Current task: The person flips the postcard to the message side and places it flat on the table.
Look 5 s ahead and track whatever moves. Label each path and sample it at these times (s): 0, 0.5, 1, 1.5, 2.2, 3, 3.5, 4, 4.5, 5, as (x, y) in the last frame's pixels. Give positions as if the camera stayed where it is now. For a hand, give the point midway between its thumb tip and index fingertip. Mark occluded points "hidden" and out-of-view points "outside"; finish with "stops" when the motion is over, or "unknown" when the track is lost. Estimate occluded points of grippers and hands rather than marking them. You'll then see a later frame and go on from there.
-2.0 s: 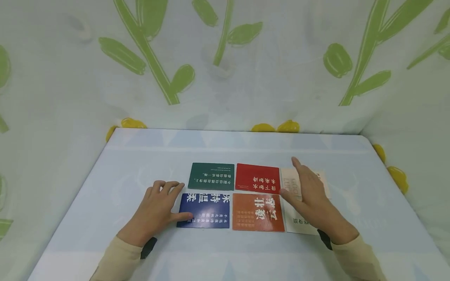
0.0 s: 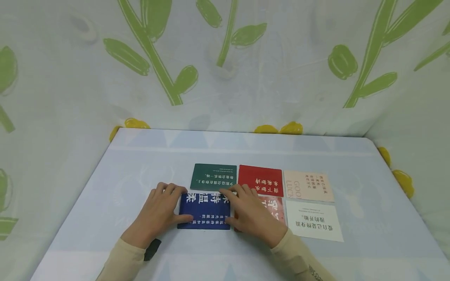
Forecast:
navy blue postcard: (205, 211) (205, 209) (202, 210) (204, 207) (205, 208) (205, 209) (205, 211) (206, 210) (192, 208) (192, 208)
left hand: (187, 207) (186, 204) (179, 199) (180, 200) (179, 204) (179, 211) (181, 215) (182, 214) (180, 211) (190, 203)
right hand: (220, 207) (229, 208) (229, 211) (229, 215) (230, 215) (227, 215) (227, 220) (227, 220) (228, 217) (246, 201)

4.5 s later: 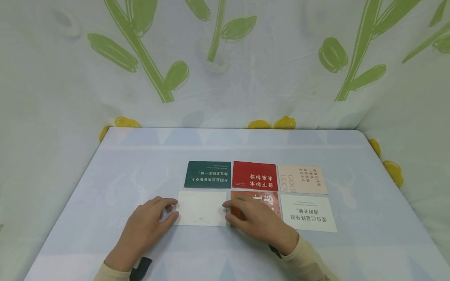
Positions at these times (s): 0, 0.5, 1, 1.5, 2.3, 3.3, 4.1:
orange postcard: (264, 200) (264, 200) (264, 200) (256, 209) (257, 210) stops
left hand: (174, 210) (184, 202) (207, 199) (234, 206) (241, 207) (243, 207) (238, 201)
right hand: (223, 214) (241, 198) (267, 194) (270, 207) (269, 209) (276, 200) (280, 208)

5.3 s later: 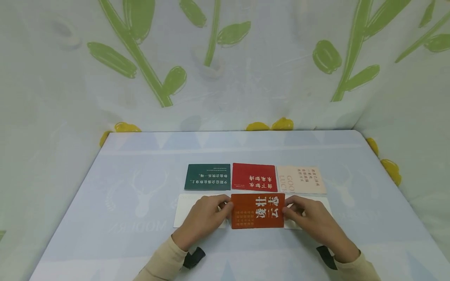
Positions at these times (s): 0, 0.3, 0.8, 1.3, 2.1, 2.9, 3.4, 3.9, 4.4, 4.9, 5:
orange postcard: (258, 211) (258, 210) (261, 204) (262, 206) (258, 208) (240, 202) stops
left hand: (231, 207) (231, 209) (234, 206) (233, 204) (233, 211) (232, 210) (231, 209) (246, 208) (266, 203) (281, 205) (282, 204)
right hand: (282, 211) (282, 210) (284, 205) (286, 205) (278, 214) (280, 216) (286, 211) (305, 202) (323, 207) stops

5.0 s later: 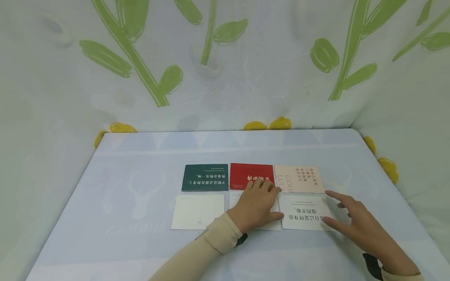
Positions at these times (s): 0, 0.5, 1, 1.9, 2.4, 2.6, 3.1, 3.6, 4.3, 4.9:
white postcard with dark text: (307, 212) (307, 211) (307, 212) (310, 213) (314, 213) (314, 213) (314, 212) (312, 212) (314, 207) (317, 202)
left hand: (281, 204) (286, 210) (286, 211) (285, 203) (288, 210) (287, 210) (287, 209) (286, 208) (287, 208) (286, 201)
right hand: (324, 207) (318, 212) (319, 210) (326, 209) (331, 208) (333, 206) (339, 212) (338, 212) (337, 210) (342, 204)

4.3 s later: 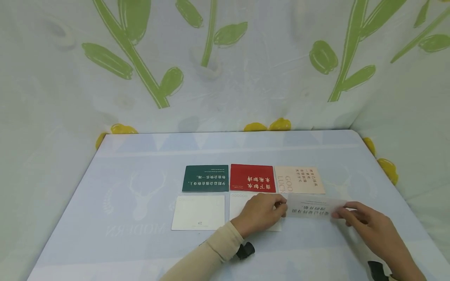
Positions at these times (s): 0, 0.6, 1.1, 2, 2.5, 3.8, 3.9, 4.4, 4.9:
left hand: (287, 209) (286, 201) (284, 200) (288, 212) (287, 213) (268, 202) (263, 199) (234, 185) (203, 180)
right hand: (337, 211) (342, 204) (342, 204) (332, 216) (329, 219) (320, 203) (316, 201) (288, 193) (259, 187)

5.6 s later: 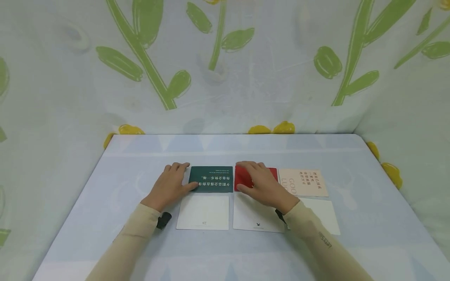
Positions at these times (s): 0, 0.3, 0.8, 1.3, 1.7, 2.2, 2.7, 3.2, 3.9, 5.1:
right hand: (235, 177) (230, 177) (225, 178) (223, 178) (223, 178) (223, 178) (223, 178) (229, 171) (230, 179) (233, 177)

